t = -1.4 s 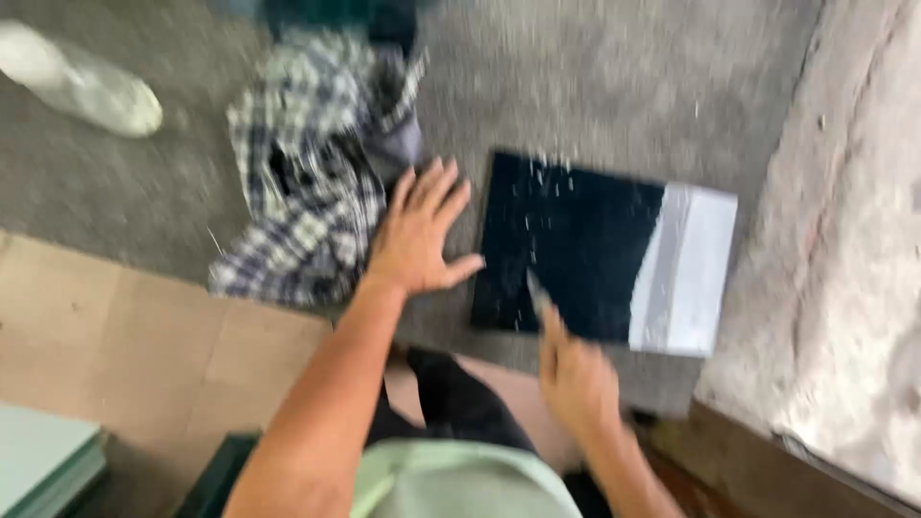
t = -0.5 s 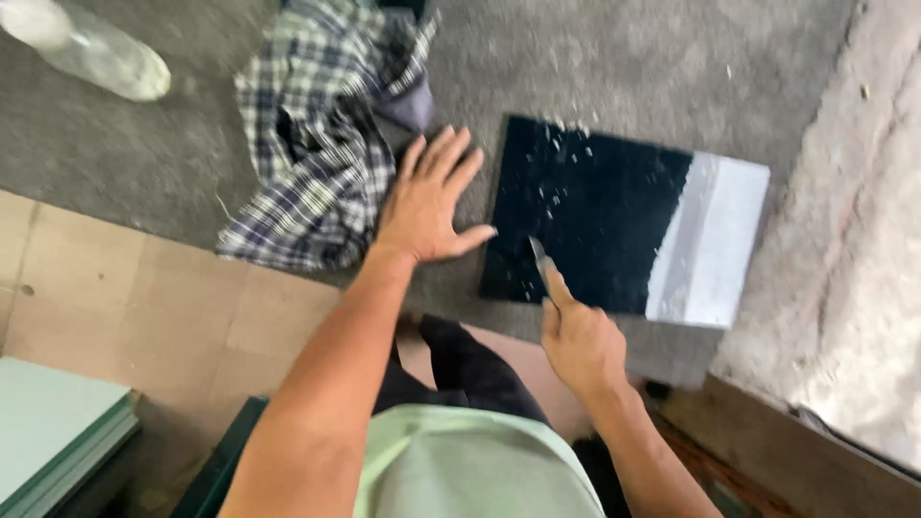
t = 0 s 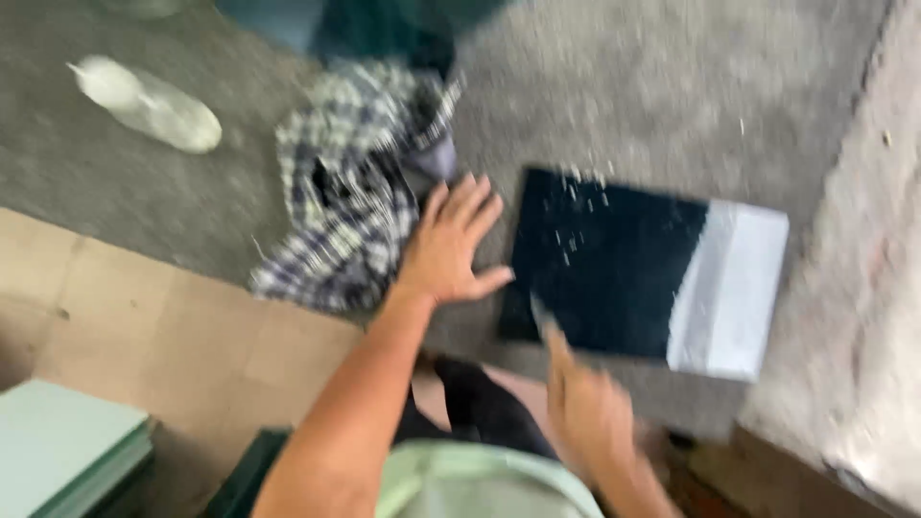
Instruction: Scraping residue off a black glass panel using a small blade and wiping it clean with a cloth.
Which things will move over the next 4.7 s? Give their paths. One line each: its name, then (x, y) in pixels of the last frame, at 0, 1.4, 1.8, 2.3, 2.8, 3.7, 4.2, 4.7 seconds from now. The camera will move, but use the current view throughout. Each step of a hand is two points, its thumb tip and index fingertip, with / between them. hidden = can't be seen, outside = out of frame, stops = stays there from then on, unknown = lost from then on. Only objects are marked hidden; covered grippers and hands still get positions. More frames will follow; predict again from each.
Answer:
white utility knife: (547, 325) (583, 274) (566, 287) (604, 324) (638, 358) (665, 386) (603, 307) (592, 231)
plaid cloth: (353, 187) (353, 187) (353, 187) (353, 187) (566, 227) (626, 245) (467, 242) (460, 213)
left hand: (509, 273)/(501, 197) (507, 262)/(501, 200) (508, 267)/(502, 202) (437, 224)/(365, 172) (537, 225)/(515, 203) (584, 261)/(602, 233) (458, 227)/(440, 174) (467, 210)/(445, 191)
right hand: (555, 373)/(550, 326) (584, 306)/(602, 323) (571, 327)/(570, 284) unknown

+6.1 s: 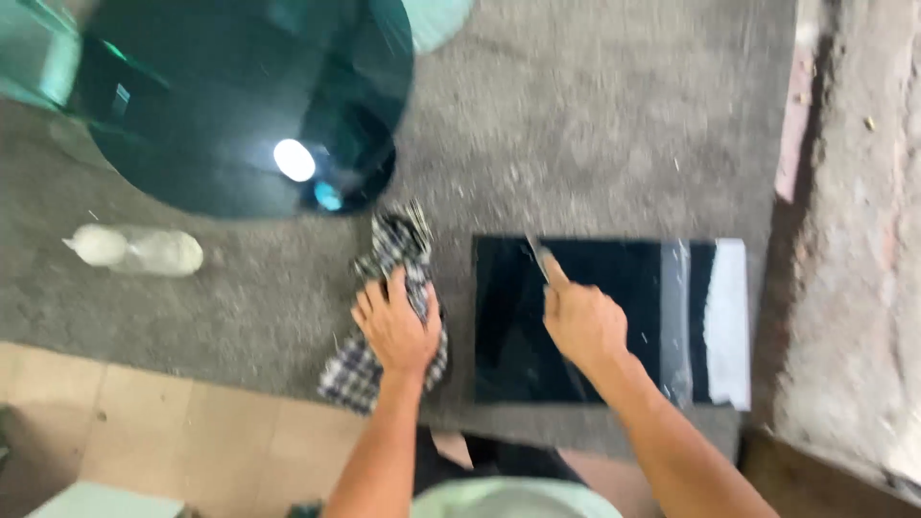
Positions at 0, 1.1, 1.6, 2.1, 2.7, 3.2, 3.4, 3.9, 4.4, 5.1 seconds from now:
white utility knife: (545, 263) (537, 260) (523, 279) (521, 295) (527, 314) (534, 314) (536, 273) (540, 307) (525, 277) (585, 267)
plaid cloth: (391, 309) (390, 313) (392, 311) (387, 321) (392, 312) (389, 316) (386, 309) (389, 311) (391, 316) (412, 326)
left hand: (429, 285)/(400, 269) (430, 289)/(403, 274) (432, 287)/(405, 272) (429, 290)/(400, 273) (430, 288)/(407, 273) (428, 288)/(402, 273) (428, 286)/(402, 271) (429, 291)/(406, 276) (430, 293)/(406, 278) (462, 314)/(442, 300)
right hand: (550, 302)/(542, 266) (544, 300)/(536, 269) (527, 308)/(519, 276) (529, 329)/(521, 292) (531, 354)/(522, 311) (538, 349)/(534, 312) (542, 320)/(538, 288) (547, 340)/(543, 310) (535, 316)/(529, 288) (588, 304)/(585, 271)

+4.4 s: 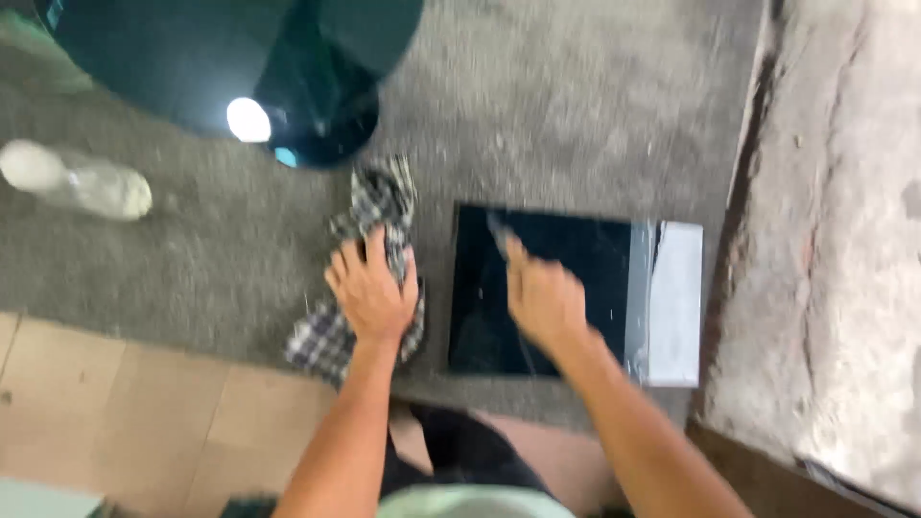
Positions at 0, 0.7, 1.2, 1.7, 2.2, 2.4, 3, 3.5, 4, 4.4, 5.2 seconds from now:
white utility knife: (505, 242) (567, 232) (646, 384) (581, 364) (520, 351) (520, 323) (522, 302) (525, 304) (577, 352) (623, 392) (526, 361)
plaid cloth: (367, 273) (388, 283) (500, 185) (455, 371) (386, 274) (385, 289) (382, 286) (385, 282) (424, 270) (486, 366) (362, 318)
left hand: (408, 253)/(382, 236) (440, 276)/(420, 260) (519, 181)/(525, 173) (492, 391)/(480, 375) (418, 237)/(398, 239) (406, 259)/(388, 261) (409, 258)/(392, 257) (407, 254)/(391, 257) (469, 239)/(468, 218) (503, 391)/(510, 362) (386, 286)/(365, 281)
right hand: (513, 281)/(507, 254) (569, 267)/(565, 236) (640, 418)/(647, 384) (580, 402)/(583, 366) (525, 392)/(524, 344) (522, 361)/(520, 321) (523, 343)/(519, 307) (528, 344)/(525, 298) (573, 390)/(580, 352) (616, 429)/(621, 396) (530, 389)/(527, 345)

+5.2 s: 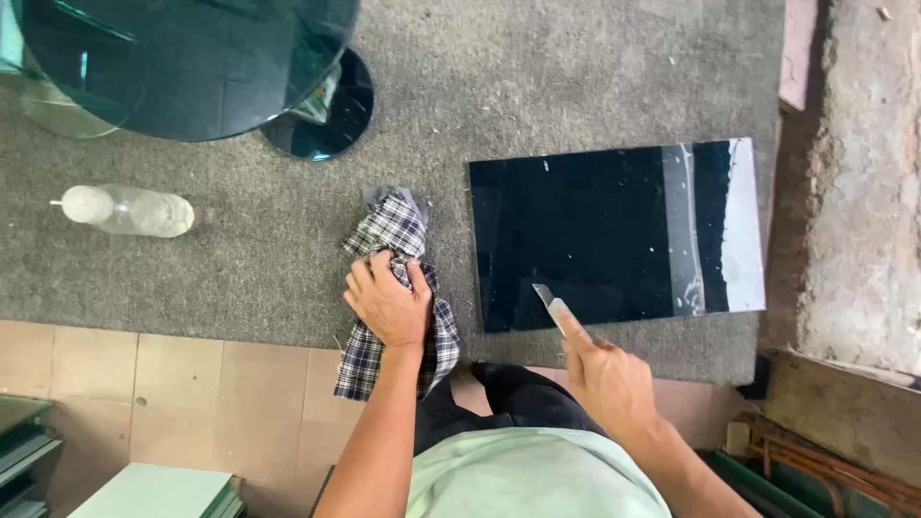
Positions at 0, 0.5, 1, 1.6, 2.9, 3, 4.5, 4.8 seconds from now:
white utility knife: (558, 311) (555, 297) (548, 259) (534, 350) (664, 393) (609, 370) (521, 347) (514, 324)
plaid cloth: (393, 292) (394, 293) (394, 288) (393, 291) (480, 353) (398, 345) (360, 335) (362, 316)
left hand: (410, 258)/(391, 257) (408, 254)/(389, 255) (411, 258)/(385, 245) (410, 257)/(383, 243) (485, 354)/(497, 339) (409, 327)/(414, 316) (377, 305)/(364, 289) (376, 305)/(362, 292)
right hand: (566, 338)/(557, 295) (564, 334)/(559, 288) (556, 300)/(552, 270) (551, 389)/(539, 340) (655, 431)/(667, 390) (608, 416)/(614, 374) (502, 384)/(515, 349) (498, 378)/(509, 347)

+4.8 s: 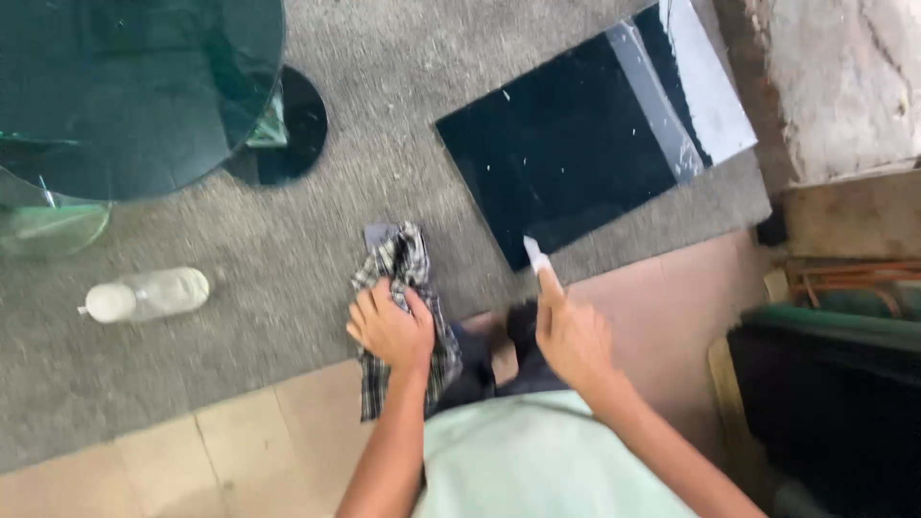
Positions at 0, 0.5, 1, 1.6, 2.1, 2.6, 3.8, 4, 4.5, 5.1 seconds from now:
white utility knife: (541, 265) (547, 269) (533, 289) (562, 306) (663, 300) (610, 243) (568, 226) (557, 200) (589, 187) (648, 272)
plaid cloth: (400, 317) (401, 324) (399, 328) (405, 335) (498, 265) (326, 331) (334, 332) (315, 313) stops
clear plastic squeeze bottle: (148, 295) (148, 295) (148, 295) (148, 295) (148, 295) (148, 295) (148, 295) (148, 295) (144, 306) (480, 237)
left hand: (409, 302)/(391, 295) (410, 301)/(390, 293) (411, 301)/(393, 293) (409, 297)/(395, 290) (527, 255)/(529, 238) (310, 266)/(295, 285) (315, 259)/(292, 278) (253, 275)/(206, 326) (170, 281)/(110, 313) (487, 269)/(461, 231)
right hand: (547, 318)/(545, 288) (553, 316)/(550, 286) (549, 327)/(537, 277) (575, 337)/(562, 295) (668, 335)/(666, 303) (626, 274)/(612, 243) (589, 247)/(564, 215) (580, 227)/(552, 195) (608, 213)/(594, 183) (664, 311)/(651, 274)

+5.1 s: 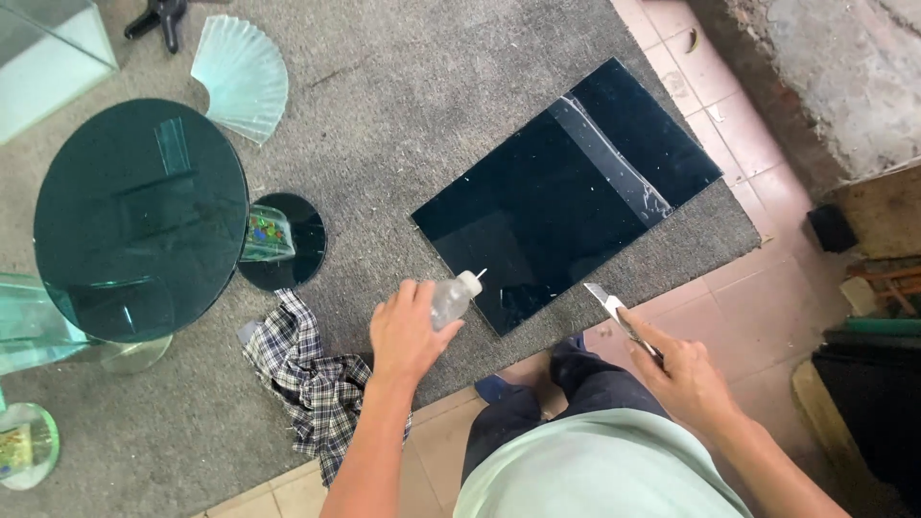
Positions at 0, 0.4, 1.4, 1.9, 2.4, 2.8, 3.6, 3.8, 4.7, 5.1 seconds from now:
white utility knife: (614, 308) (599, 304) (519, 271) (491, 238) (524, 272) (537, 306) (531, 309) (534, 304) (535, 322) hidden
plaid cloth: (317, 381) (317, 381) (317, 381) (317, 381) (377, 429) (403, 443) (424, 434) (424, 434) (436, 408) (460, 314)
clear plastic squeeze bottle: (449, 299) (468, 285) (342, 298) stops
left hand: (462, 327)/(432, 296) (470, 313)/(449, 277) (367, 285)/(320, 295) (337, 362)/(272, 367) (363, 401)/(356, 417) (374, 422)/(364, 439) (401, 399)/(388, 398) (402, 400)/(388, 393) (429, 387)/(418, 374) (469, 329)/(455, 324)
right hand: (634, 346)/(620, 309) (612, 341)/(601, 306) (535, 298)/(535, 287) (513, 265)/(518, 258) (547, 296)/(525, 270) (565, 330)/(535, 299) (554, 345)/(526, 312) (555, 334)/(533, 299) (558, 355)/(540, 316) unknown

